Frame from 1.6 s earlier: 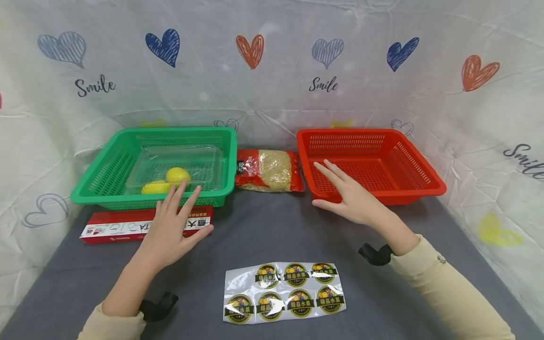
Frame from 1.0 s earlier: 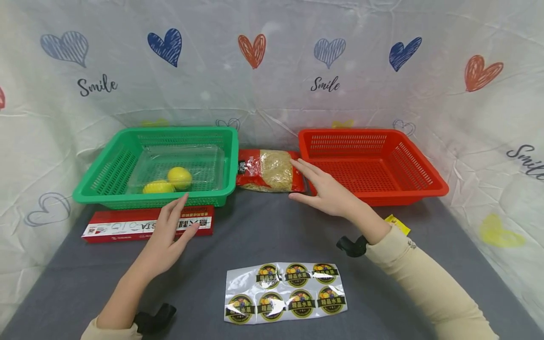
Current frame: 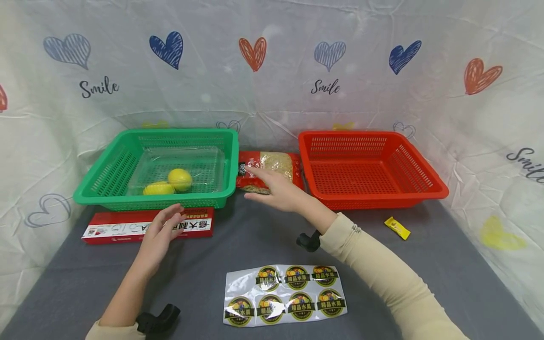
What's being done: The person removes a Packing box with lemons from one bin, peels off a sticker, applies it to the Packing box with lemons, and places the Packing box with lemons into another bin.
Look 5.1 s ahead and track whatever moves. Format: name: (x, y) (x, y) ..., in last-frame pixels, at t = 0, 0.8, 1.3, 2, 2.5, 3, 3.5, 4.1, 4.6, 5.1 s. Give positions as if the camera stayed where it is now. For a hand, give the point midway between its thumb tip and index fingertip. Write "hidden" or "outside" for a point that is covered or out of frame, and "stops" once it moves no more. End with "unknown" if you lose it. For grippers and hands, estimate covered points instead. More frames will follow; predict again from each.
left hand: (178, 209) (175, 203) (173, 198) (167, 194) stops
right hand: (243, 182) (220, 178) (212, 177) (198, 174) (195, 167) (200, 164) (199, 163) (196, 164) (197, 163) (198, 159)

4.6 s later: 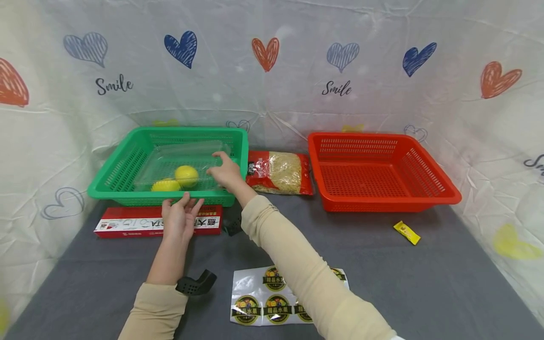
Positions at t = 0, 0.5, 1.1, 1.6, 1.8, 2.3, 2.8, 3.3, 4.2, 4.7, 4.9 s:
clear plastic box with lemons: (184, 166) (183, 162) (182, 160) (190, 155) (195, 154) (218, 160) (241, 169) (264, 181) (283, 216) (284, 232) (282, 236)
right hand: (208, 161) (209, 157) (214, 152) (228, 145) (239, 145) (263, 151) (287, 161) (311, 174) (331, 206) (329, 221) (327, 224)

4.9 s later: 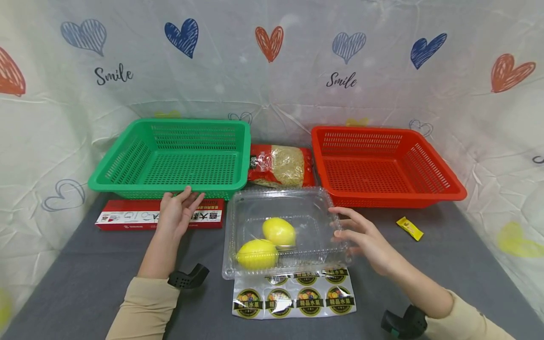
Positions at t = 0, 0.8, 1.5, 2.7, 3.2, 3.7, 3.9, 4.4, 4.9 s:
clear plastic box with lemons: (286, 232) (284, 226) (283, 217) stops
left hand: (184, 186) (184, 185) (183, 186) (185, 186) (195, 192) (199, 208) (208, 218) (225, 239) (243, 254)
right hand: (331, 220) (326, 219) (324, 212) (322, 214) (328, 214) (340, 221) (343, 229) (331, 252) (305, 267)

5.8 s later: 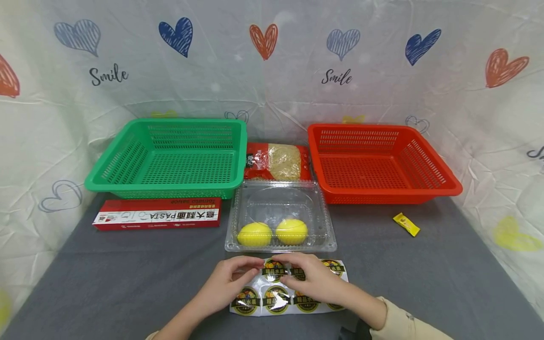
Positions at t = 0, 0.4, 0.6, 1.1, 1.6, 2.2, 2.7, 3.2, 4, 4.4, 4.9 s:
round black and gold sticker: (274, 270) (274, 270) (274, 270) (274, 270) (273, 272) (276, 277) (285, 269) (287, 257) (286, 243) (282, 226) (281, 211)
left hand: (260, 267) (258, 267) (260, 273) (261, 276) (261, 278) (260, 279) (261, 276) (274, 259) (271, 239) (268, 225) (268, 212)
right hand: (273, 268) (271, 268) (271, 268) (270, 269) (271, 274) (277, 277) (286, 262) (289, 247) (288, 235) (289, 229) (287, 214)

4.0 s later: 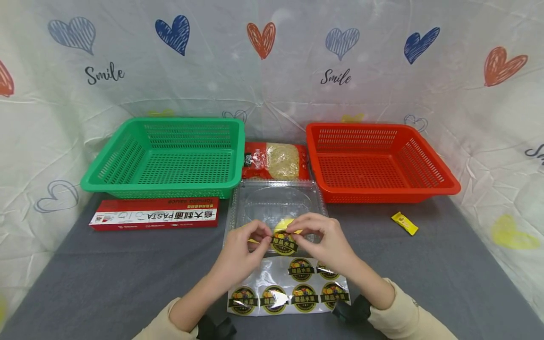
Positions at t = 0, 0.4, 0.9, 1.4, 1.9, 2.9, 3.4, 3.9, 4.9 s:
round black and gold sticker: (284, 243) (280, 226) (279, 211) (277, 205) stops
left hand: (269, 239) (266, 225) (266, 212) (267, 205) (267, 207) (268, 211) (266, 211) (265, 212) (260, 205)
right hand: (287, 235) (287, 229) (285, 214) (282, 206) (282, 207) (281, 210) (284, 209) (283, 207) (293, 197)

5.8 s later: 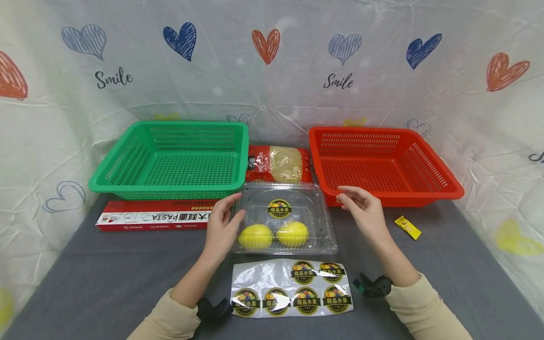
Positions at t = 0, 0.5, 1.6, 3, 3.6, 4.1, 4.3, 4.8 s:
clear plastic box with lemons: (281, 218) (281, 218) (282, 218) (284, 224) (288, 232) (293, 233) (297, 232) (307, 221)
round black and gold sticker: (279, 209) (279, 209) (279, 209) (280, 214) (284, 221) (290, 222) (293, 219) (304, 204)
left hand: (240, 203) (241, 204) (241, 206) (239, 211) (241, 216) (244, 215) (246, 212) (257, 197)
right hand: (337, 192) (356, 192) (388, 195) (400, 193) stops

